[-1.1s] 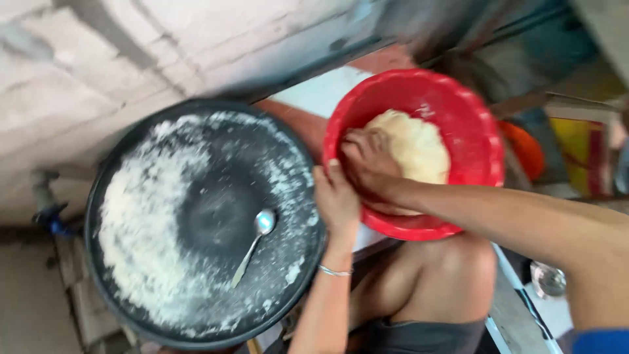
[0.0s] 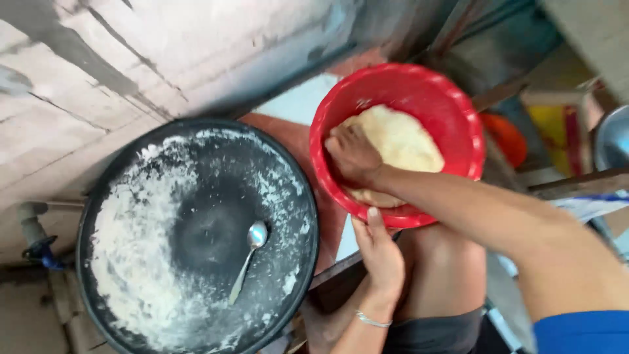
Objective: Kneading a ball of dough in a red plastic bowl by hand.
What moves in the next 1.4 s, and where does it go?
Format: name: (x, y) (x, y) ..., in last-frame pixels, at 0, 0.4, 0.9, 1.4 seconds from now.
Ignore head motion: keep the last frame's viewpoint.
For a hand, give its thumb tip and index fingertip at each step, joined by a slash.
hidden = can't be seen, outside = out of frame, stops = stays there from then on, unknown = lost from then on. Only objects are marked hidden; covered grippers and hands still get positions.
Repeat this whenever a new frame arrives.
ball of pale dough: (393, 152) (386, 175) (385, 160) (396, 152)
left hand: (370, 208)/(355, 192) (339, 194)/(335, 192) (336, 184)/(330, 179) (348, 183)/(332, 186)
right hand: (331, 146)/(331, 147) (355, 129)/(357, 123) (337, 127)/(346, 124) (336, 144)/(338, 142)

